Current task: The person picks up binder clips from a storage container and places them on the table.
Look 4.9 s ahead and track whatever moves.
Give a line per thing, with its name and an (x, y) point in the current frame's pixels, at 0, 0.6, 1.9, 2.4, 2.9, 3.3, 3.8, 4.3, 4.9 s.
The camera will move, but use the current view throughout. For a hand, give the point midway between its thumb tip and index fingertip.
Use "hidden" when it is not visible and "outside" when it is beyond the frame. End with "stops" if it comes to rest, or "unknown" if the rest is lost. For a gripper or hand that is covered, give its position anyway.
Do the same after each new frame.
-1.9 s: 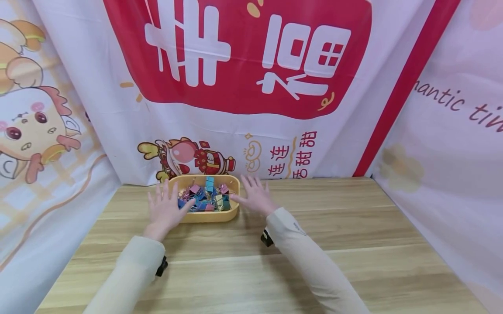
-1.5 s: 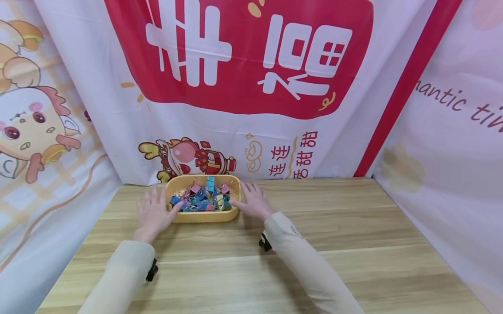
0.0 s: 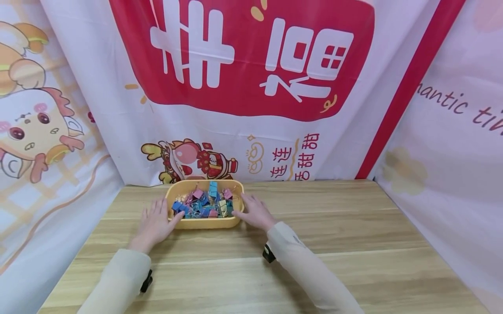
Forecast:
yellow plastic container: (204, 205) (207, 213) (211, 228) stops
teal binder clip: (213, 189) (213, 189) (213, 189) (213, 189) (213, 189) (213, 189) (220, 211) (221, 211) (222, 200)
left hand: (171, 204) (172, 214) (176, 221) (176, 220) (171, 219) (166, 219) unknown
right hand: (233, 201) (236, 211) (242, 227) (243, 225) (237, 207) (227, 202) (223, 211) (226, 214) (228, 203)

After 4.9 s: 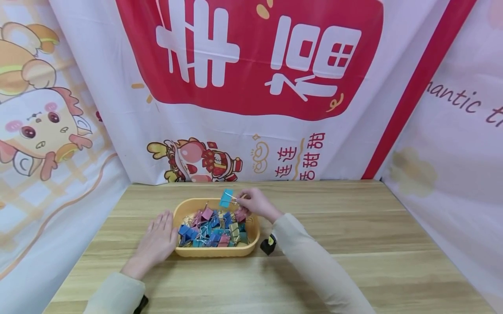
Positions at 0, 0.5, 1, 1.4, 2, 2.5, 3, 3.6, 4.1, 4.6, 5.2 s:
teal binder clip: (226, 199) (252, 185) (267, 192) (273, 200) (273, 212) stops
right hand: (233, 202) (256, 187) (271, 191) (276, 199) (276, 209) (276, 211) (275, 209) (269, 200) (252, 203) (236, 209) (230, 211)

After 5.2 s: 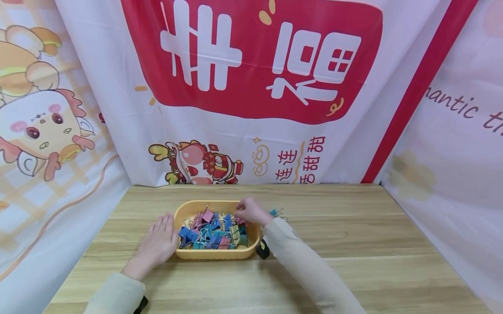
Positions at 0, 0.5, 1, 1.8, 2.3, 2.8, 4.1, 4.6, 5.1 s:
blue binder clip: (228, 222) (227, 221) (225, 221) (227, 217) (230, 209) (243, 202) (283, 199) (290, 207) (293, 215)
right hand: (231, 212) (229, 215) (228, 215) (232, 210) (237, 202) (250, 195) (289, 192) (296, 200) (298, 209)

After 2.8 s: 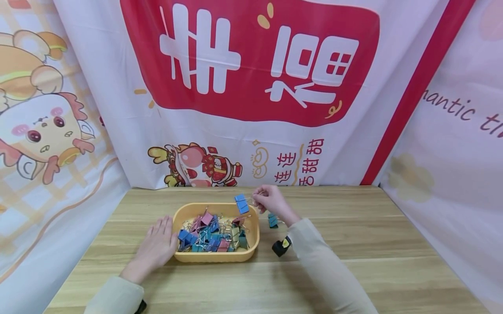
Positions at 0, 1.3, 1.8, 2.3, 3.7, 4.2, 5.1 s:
blue binder clip: (242, 204) (283, 201) (290, 209) (292, 217) stops
right hand: (249, 197) (288, 194) (295, 202) (297, 211) (268, 196) (240, 213) (221, 241)

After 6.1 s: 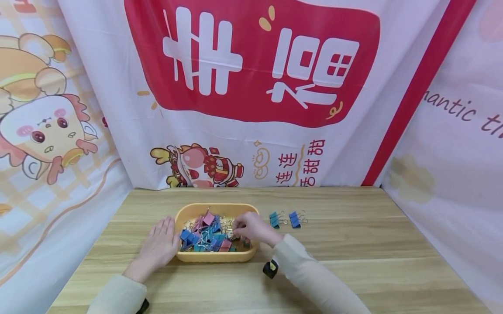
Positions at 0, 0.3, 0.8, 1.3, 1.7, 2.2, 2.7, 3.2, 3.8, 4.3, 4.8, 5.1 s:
yellow binder clip: (231, 234) (233, 228) (247, 216) (265, 209) (281, 203) (301, 201) (311, 208) (314, 217) stops
right hand: (231, 233) (235, 222) (250, 205) (269, 197) (283, 189) (305, 190) (317, 201) (319, 210) (319, 211) (313, 200) (287, 193) (269, 195)

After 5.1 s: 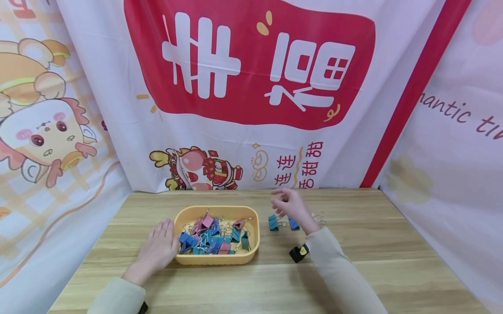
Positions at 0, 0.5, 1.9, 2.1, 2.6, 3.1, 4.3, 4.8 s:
teal binder clip: hidden hidden (220, 240) (219, 240) (224, 239) (229, 239) (253, 214) (276, 205)
right hand: (267, 197) (242, 206) (223, 238) (223, 239) (228, 236) (231, 226) (258, 203) (281, 193)

